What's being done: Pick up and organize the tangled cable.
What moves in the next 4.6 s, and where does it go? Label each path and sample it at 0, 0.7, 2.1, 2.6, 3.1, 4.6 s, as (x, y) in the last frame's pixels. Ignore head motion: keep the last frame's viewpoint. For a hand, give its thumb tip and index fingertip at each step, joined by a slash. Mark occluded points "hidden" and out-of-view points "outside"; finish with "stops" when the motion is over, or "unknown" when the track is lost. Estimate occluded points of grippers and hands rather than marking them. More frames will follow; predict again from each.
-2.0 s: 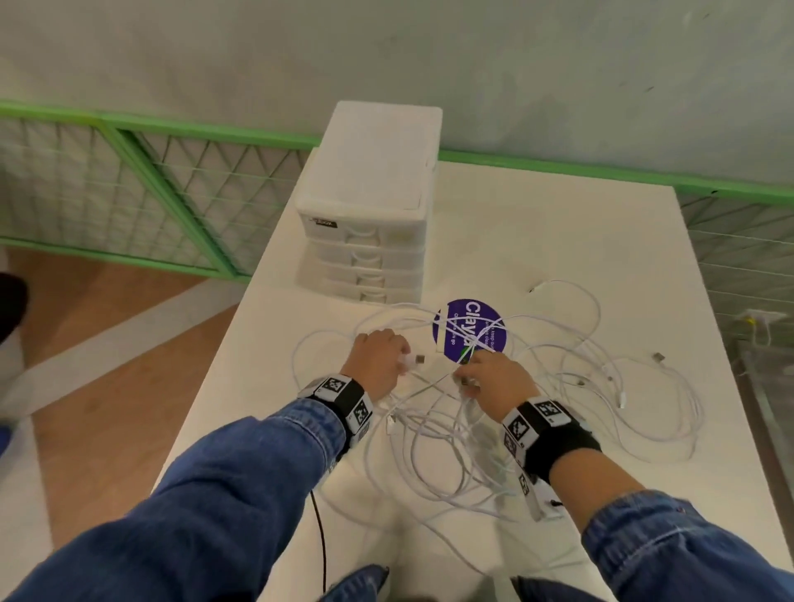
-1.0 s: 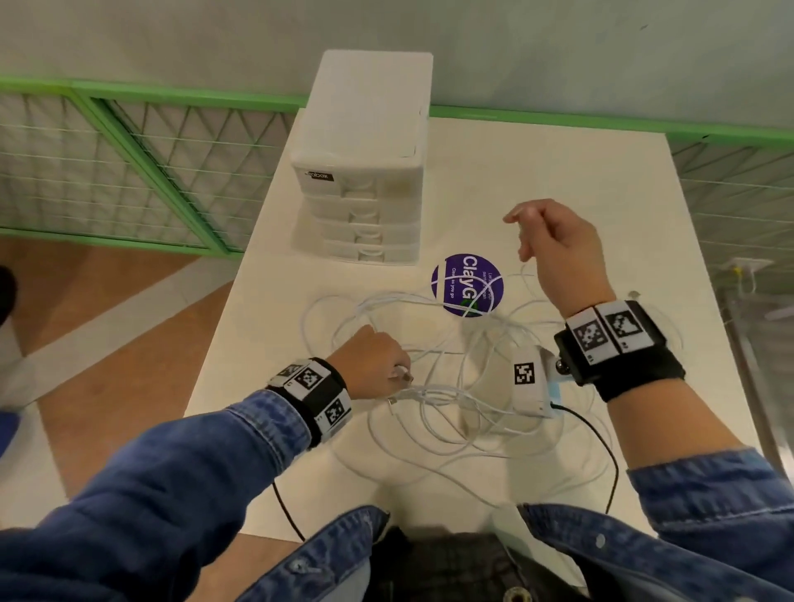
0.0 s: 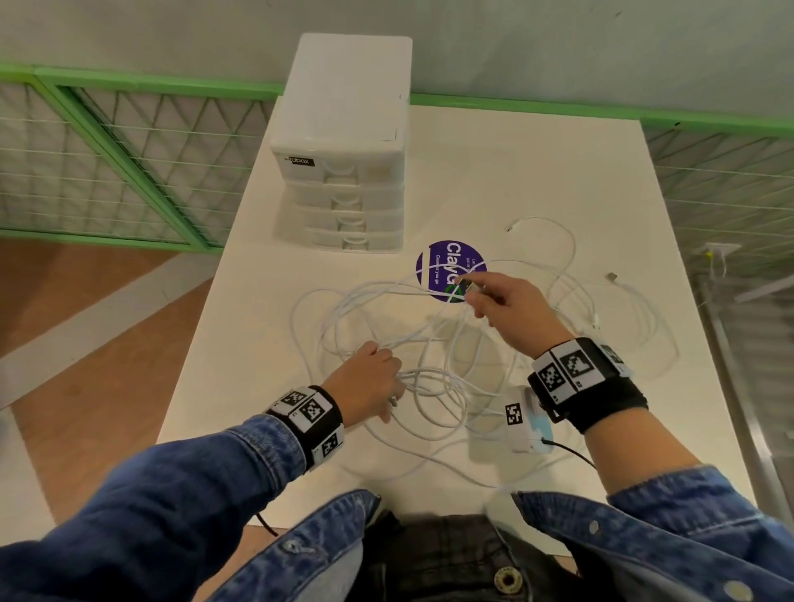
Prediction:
bunch of white USB cables: (440, 354) (455, 335) (479, 324) (490, 329) (497, 334) (507, 345)
left hand: (393, 416)/(395, 399) (411, 280)/(413, 287) (488, 251)/(483, 262) (473, 237)/(470, 268) (469, 223)/(470, 255) (486, 107)/(519, 144)
right hand: (469, 291)/(456, 278) (465, 301)/(457, 318) (474, 277)/(489, 267) (636, 319)/(658, 308) (581, 251)/(572, 252) (495, 282)/(479, 299)

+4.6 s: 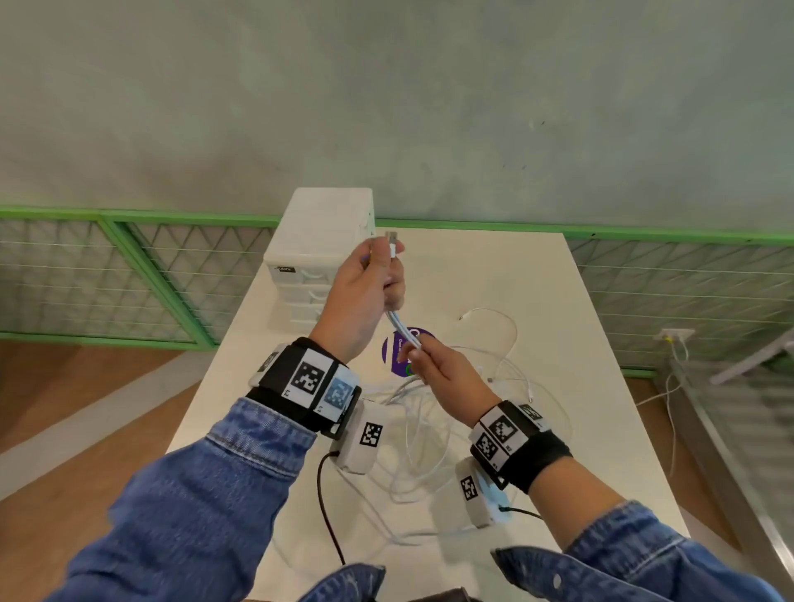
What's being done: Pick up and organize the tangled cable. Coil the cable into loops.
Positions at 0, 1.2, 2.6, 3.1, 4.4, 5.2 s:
bunch of white USB cables: (409, 387) (404, 369) (402, 337) (397, 317) (407, 332) (375, 315)
left hand: (380, 236)/(400, 255) (409, 258)/(395, 295) (400, 222)/(392, 268) (360, 224)/(384, 254) (380, 228)/(386, 285) (305, 169)/(327, 180)
right hand: (411, 346)/(398, 359) (423, 303)/(415, 305) (414, 263)/(399, 255) (420, 261)/(389, 282) (425, 269)/(413, 288) (397, 333)/(395, 348)

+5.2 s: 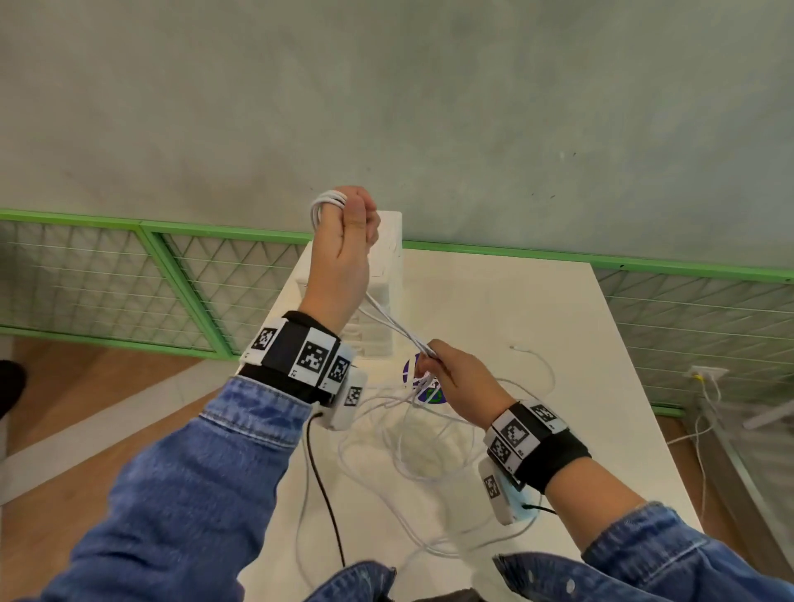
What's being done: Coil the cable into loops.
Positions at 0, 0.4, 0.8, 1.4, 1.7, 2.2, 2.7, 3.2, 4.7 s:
bunch of white USB cables: (407, 341) (428, 360) (432, 352) (418, 349) (437, 343) (435, 354) (427, 308) (403, 322) (447, 313)
left hand: (350, 197)/(371, 208) (429, 302)/(403, 340) (413, 262)/(388, 290) (373, 225)/(360, 263) (434, 259)/(417, 291) (441, 288)/(426, 338) (395, 208)/(445, 236) (415, 259)/(409, 266) (387, 174)/(375, 215)
right hand: (425, 359)/(423, 374) (454, 313)/(443, 318) (445, 368)/(435, 360) (462, 395)/(479, 351) (421, 314)/(428, 274) (460, 287)/(447, 265) (426, 340)/(423, 358) (422, 343)/(412, 361) (505, 374)/(500, 381)

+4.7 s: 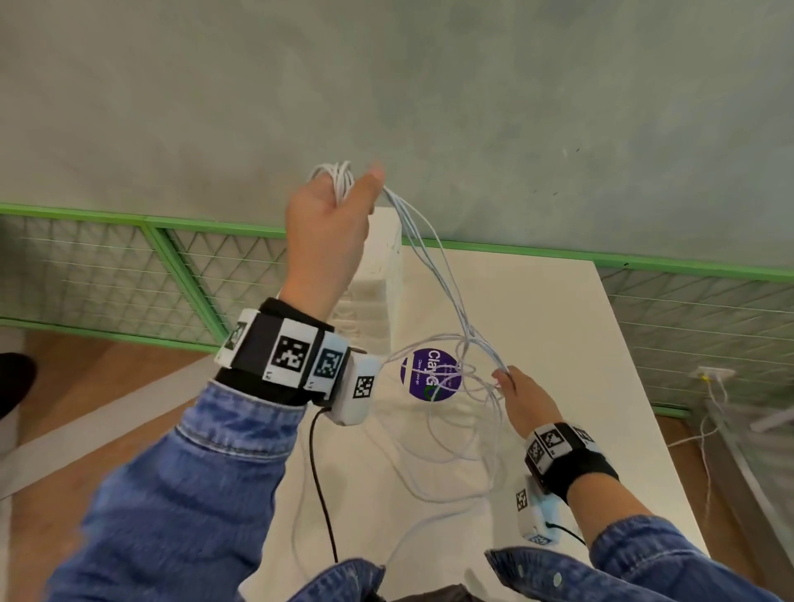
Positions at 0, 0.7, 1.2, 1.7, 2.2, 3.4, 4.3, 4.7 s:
bunch of white USB cables: (440, 310) (435, 306) (436, 320) (389, 295) (418, 358) (399, 326) (406, 315) (414, 321)
left hand: (376, 169)/(364, 211) (436, 251)/(401, 292) (426, 260)/(447, 326) (357, 207)/(394, 218) (438, 351)/(402, 365) (330, 273)/(300, 305) (409, 283)/(373, 315) (407, 286)/(372, 318)
right hand: (501, 373)/(496, 379) (473, 299)/(453, 284) (457, 299)/(439, 297) (414, 360)/(403, 369) (436, 352)/(421, 346) (522, 366)/(516, 368) (429, 389)/(429, 377) (451, 365)/(455, 362)

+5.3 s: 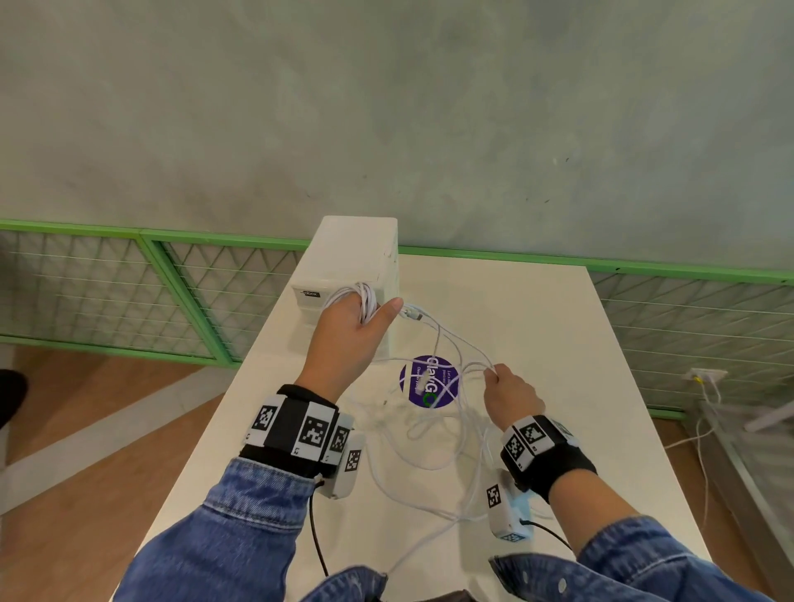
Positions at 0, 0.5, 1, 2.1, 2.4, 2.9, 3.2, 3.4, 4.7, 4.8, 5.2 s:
bunch of white USB cables: (407, 329) (420, 339) (425, 343) (401, 335) (431, 356) (421, 356) (414, 349) (418, 347) (420, 364) (420, 362) (422, 372)
left hand: (397, 295)/(359, 323) (432, 313)/(393, 337) (441, 326)/(426, 359) (411, 315)/(410, 338) (454, 365)/(429, 368) (395, 313)/(371, 334) (386, 313)/(362, 332) (397, 316)/(371, 334) (442, 358)/(421, 380) (444, 361)/(422, 383) (436, 358)/(416, 388)
right hand: (491, 369)/(491, 372) (439, 360)/(470, 303) (439, 332)/(424, 339) (411, 363)/(394, 359) (439, 359)/(440, 345) (472, 370)/(478, 372) (498, 383)/(490, 353) (488, 368)/(495, 322) (447, 362)/(429, 360) (445, 363)/(432, 364) (450, 366)/(422, 363)

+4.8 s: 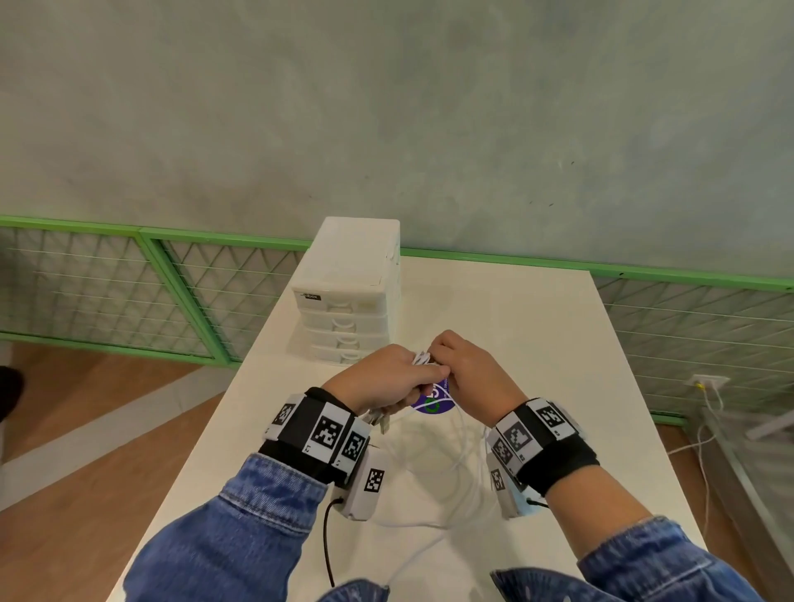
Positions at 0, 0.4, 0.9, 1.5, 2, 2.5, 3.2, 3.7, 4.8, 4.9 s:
bunch of white USB cables: (422, 370) (424, 380) (427, 372) (435, 348) (391, 319) (417, 370) (426, 374) (428, 366) (409, 351) (407, 347)
left hand: (447, 369)/(424, 392) (439, 366)/(418, 397) (443, 350)/(420, 384) (432, 293)/(433, 341) (367, 260)/(384, 264) (444, 359)/(416, 381) (434, 360)/(406, 375) (420, 348)/(394, 366) (380, 319)/(379, 354) (382, 315)/(381, 353)
right hand: (447, 370)/(434, 371) (453, 373)/(423, 370) (453, 355)/(431, 351) (427, 360)/(416, 363) (416, 406)/(415, 407) (421, 406)/(425, 406) (464, 350)/(456, 352) (492, 341)/(481, 344) (468, 358)/(471, 337) (460, 358)/(463, 338)

